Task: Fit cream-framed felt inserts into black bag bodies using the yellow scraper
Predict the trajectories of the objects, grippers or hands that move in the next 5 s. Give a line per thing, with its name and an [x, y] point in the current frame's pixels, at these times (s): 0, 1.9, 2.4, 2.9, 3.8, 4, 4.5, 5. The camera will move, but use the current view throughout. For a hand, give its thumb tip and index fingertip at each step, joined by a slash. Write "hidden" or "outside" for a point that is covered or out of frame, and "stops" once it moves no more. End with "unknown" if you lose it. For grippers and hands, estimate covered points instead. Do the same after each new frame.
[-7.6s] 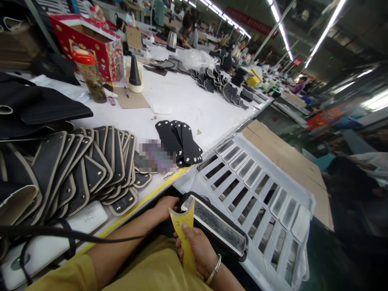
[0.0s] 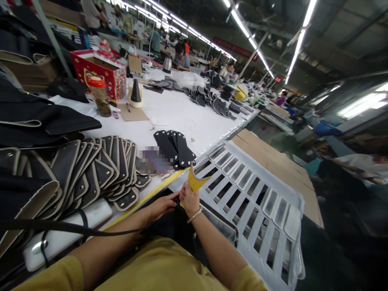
yellow scraper: [193, 185] [253, 230] [270, 262] [257, 234] [279, 240] [284, 242] [267, 237] [259, 239]
left hand: [175, 205]/[182, 191] [220, 245]/[227, 221] [220, 247]/[226, 220] [219, 247]/[227, 220] [228, 258]/[238, 229] [228, 259]/[238, 230] [228, 260]/[237, 232] [229, 263]/[243, 240]
right hand: [187, 179]/[187, 189] [247, 224]/[242, 231] [266, 247]/[253, 255] [256, 226]/[249, 234] unknown

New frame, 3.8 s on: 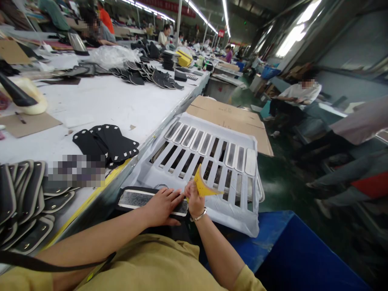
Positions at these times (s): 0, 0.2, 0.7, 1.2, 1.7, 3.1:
yellow scraper: [212, 189] [217, 188] [201, 191] [210, 193] [215, 194] [201, 197]
black bag body with cream-framed felt insert: [155, 210] [156, 212] [155, 211] [156, 210] [157, 209] [147, 206]
left hand: [179, 226]/[186, 195] [180, 227]/[187, 196] [179, 228]/[186, 198] [181, 230]/[192, 202] [177, 229]/[187, 195] [140, 216]/[147, 190]

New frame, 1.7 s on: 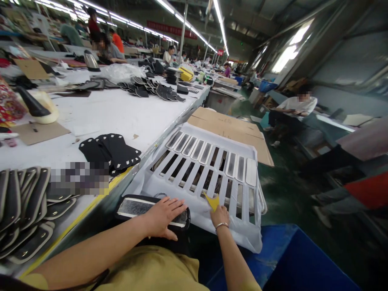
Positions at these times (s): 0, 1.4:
yellow scraper: [213, 205] [199, 206]
black bag body with cream-framed felt insert: [154, 218] [144, 215]
left hand: [174, 240]/[185, 205] [138, 225]/[146, 198]
right hand: [210, 207]/[213, 204] [153, 226]/[158, 200]

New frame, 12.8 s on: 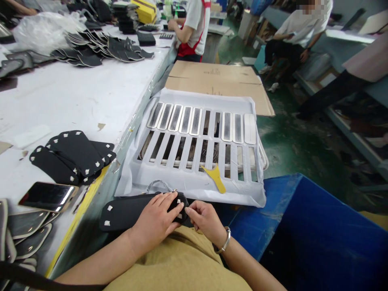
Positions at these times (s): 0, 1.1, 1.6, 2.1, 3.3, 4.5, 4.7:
black oblong panel with white tabs: [144, 213] [144, 211] [143, 212] [143, 213] [139, 210] [133, 210] [134, 207]
left hand: [176, 222]/[183, 205] [179, 221]/[183, 203] [179, 222]/[183, 204] [177, 221]/[183, 205] [97, 205]/[95, 202] [94, 216]/[92, 225] [96, 216]/[94, 223]
right hand: [186, 208]/[190, 215] [185, 206]/[190, 214] [192, 205]/[196, 214] [184, 211]/[191, 216] [166, 212]/[163, 189] [138, 223]/[133, 197] [140, 222]/[134, 196]

